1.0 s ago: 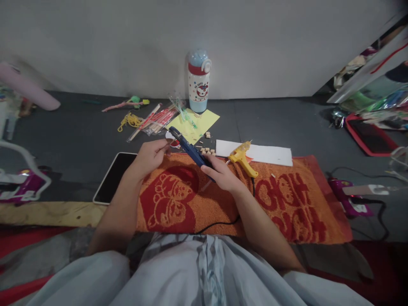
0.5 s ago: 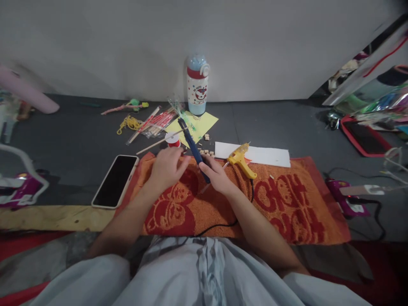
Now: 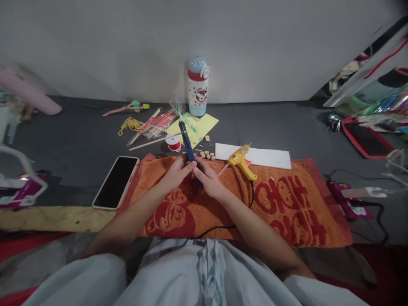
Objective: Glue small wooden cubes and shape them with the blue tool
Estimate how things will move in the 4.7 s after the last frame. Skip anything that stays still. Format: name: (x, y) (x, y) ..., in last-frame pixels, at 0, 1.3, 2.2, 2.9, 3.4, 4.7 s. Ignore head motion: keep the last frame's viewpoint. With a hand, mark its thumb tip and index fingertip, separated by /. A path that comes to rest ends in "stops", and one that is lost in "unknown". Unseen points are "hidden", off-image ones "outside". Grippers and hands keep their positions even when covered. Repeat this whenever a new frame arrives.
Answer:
blue cutting tool: (188, 147) (187, 150) (190, 154) stops
thin wooden stick: (154, 141) (170, 145) (170, 151) stops
left hand: (198, 162)/(197, 156) (169, 149)/(174, 149) (174, 148)/(178, 152) (180, 147)/(175, 150) (180, 149)/(174, 150) (172, 149)/(175, 148)
right hand: (193, 167)/(187, 158) (197, 168)/(195, 158) (198, 173)/(195, 157) (200, 175)/(199, 155) (202, 175)/(198, 156) (202, 169)/(200, 156)

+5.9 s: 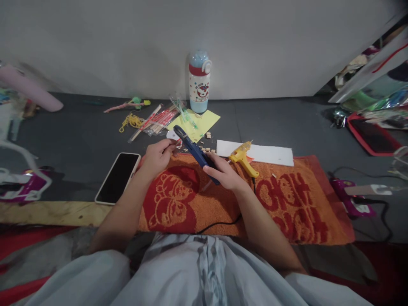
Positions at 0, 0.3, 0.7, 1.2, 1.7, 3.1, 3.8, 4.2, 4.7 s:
blue cutting tool: (194, 150) (193, 151) (193, 151) (192, 152) (192, 152) (192, 145) (187, 148) (189, 145) (215, 140)
thin wooden stick: (171, 146) (170, 146) (169, 147) (168, 149) (169, 147) (161, 143) (155, 150) (145, 165) (145, 165)
left hand: (174, 146)/(179, 146) (175, 145)/(180, 146) (177, 145)/(179, 146) (176, 145)/(180, 150) (177, 146)/(180, 148) (192, 154)/(190, 154) (199, 159)/(194, 151) (200, 155)/(197, 150) (191, 172)/(195, 171)
right hand: (202, 167)/(199, 154) (202, 169)/(200, 153) (202, 168)/(199, 155) (201, 170)/(199, 155) (201, 168)/(199, 156) (198, 162)/(193, 154) (192, 165)/(189, 155) (196, 159)/(193, 158) (219, 143)/(210, 150)

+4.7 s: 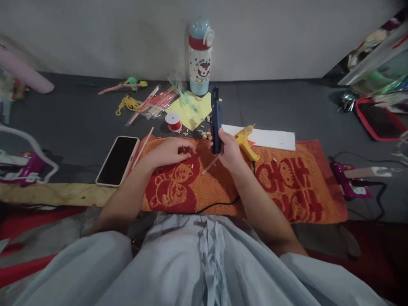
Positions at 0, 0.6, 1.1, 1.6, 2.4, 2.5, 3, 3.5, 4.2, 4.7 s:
blue cutting tool: (215, 122) (221, 119) (221, 120) (219, 120) (191, 126) (190, 125) (190, 127) (195, 126) (198, 131) (202, 130)
thin wooden stick: (143, 149) (143, 149) (143, 149) (143, 149) (143, 149) (143, 149) (143, 149) (143, 149) (143, 149) (150, 131)
small cut wooden piece: hidden (197, 158) (198, 143) (182, 136) hidden hidden hidden hidden hidden hidden
left hand: (191, 155)/(195, 154) (197, 159)/(197, 160) (198, 145)/(197, 145) (183, 133)/(185, 138) (198, 138)/(193, 142) (198, 138)/(194, 141) (192, 130)/(192, 139) (189, 134)/(193, 145) (196, 141)/(191, 150) (156, 135)/(147, 130)
right hand: (220, 125)/(210, 133) (226, 122)/(216, 130) (225, 123)/(216, 130) (223, 125)/(214, 131) (198, 145)/(198, 135) (197, 145)/(198, 135) (198, 143)/(200, 136) (206, 135)/(202, 136) (192, 151)/(198, 139) (197, 146)/(202, 143)

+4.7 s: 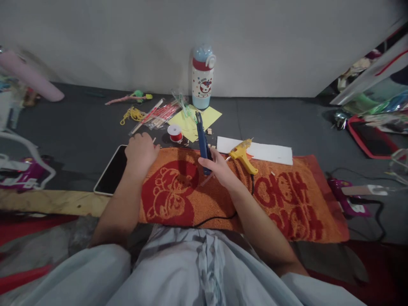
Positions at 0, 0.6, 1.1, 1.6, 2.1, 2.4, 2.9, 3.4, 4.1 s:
blue cutting tool: (203, 143) (200, 143) (194, 147) (192, 145) (194, 144) (194, 143) (195, 142) (187, 150) (187, 150)
thin wooden stick: (153, 142) (153, 128) (160, 125) (159, 126) (161, 127) (161, 126) (171, 129) (170, 135) (170, 134)
left hand: (159, 146)/(150, 140) (136, 113)/(143, 120) (142, 123)/(146, 125) (146, 124)/(150, 126) (147, 124)/(151, 127) (149, 125)/(153, 127) (174, 137)/(175, 134) (168, 139)/(174, 138) (167, 139)/(172, 143)
right hand: (198, 158)/(202, 156) (197, 162)/(197, 152) (191, 170)/(192, 152) (191, 169)/(192, 151) (194, 167)/(192, 151) (195, 166)/(193, 151) (195, 165)/(197, 146) (191, 173)/(189, 153) (192, 173)/(188, 153)

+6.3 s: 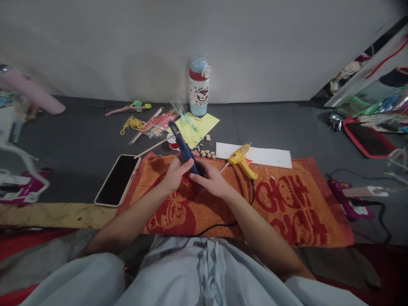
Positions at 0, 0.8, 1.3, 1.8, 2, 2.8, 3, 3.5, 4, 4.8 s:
thin wooden stick: (154, 147) (172, 142) (171, 144) stops
left hand: (194, 159)/(196, 155) (170, 145)/(173, 141) (170, 148)/(174, 149) (170, 147)/(175, 147) (171, 147)/(177, 149) (167, 146)/(171, 149) (167, 147)/(171, 150) (167, 147)/(168, 153) (169, 149)/(169, 156) (171, 147)/(171, 154)
right hand: (189, 175)/(188, 162) (193, 173)/(194, 159) (191, 176)/(198, 159) (199, 177)/(195, 159) (200, 178)/(195, 159) (200, 172)/(197, 160) stops

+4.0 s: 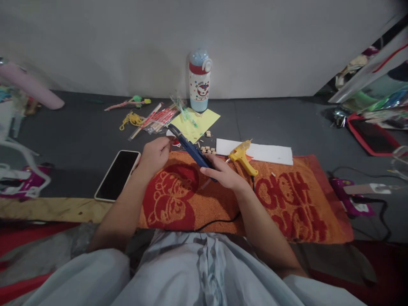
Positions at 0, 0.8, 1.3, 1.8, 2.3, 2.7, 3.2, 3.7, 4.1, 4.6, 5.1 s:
thin wooden stick: (171, 141) (169, 142) (160, 137) (155, 140) (154, 141) (172, 136) (172, 139) (171, 142) (168, 142) stops
left hand: (168, 145)/(168, 152) (170, 143)/(170, 150) (198, 156)/(197, 153) (199, 160)/(196, 150) (198, 157)/(195, 150) (179, 147)/(178, 143) (171, 142)/(176, 142) (172, 142)/(177, 143) (170, 141)/(174, 142) (174, 141)/(175, 149) (174, 139)/(176, 142)
right hand: (199, 168)/(196, 156) (197, 167)/(196, 158) (193, 164)/(192, 155) (191, 166)/(189, 155) (191, 166)/(188, 155) (195, 163)/(198, 156) (193, 167)/(196, 158) (194, 167)/(195, 157) (194, 173)/(195, 153) stops

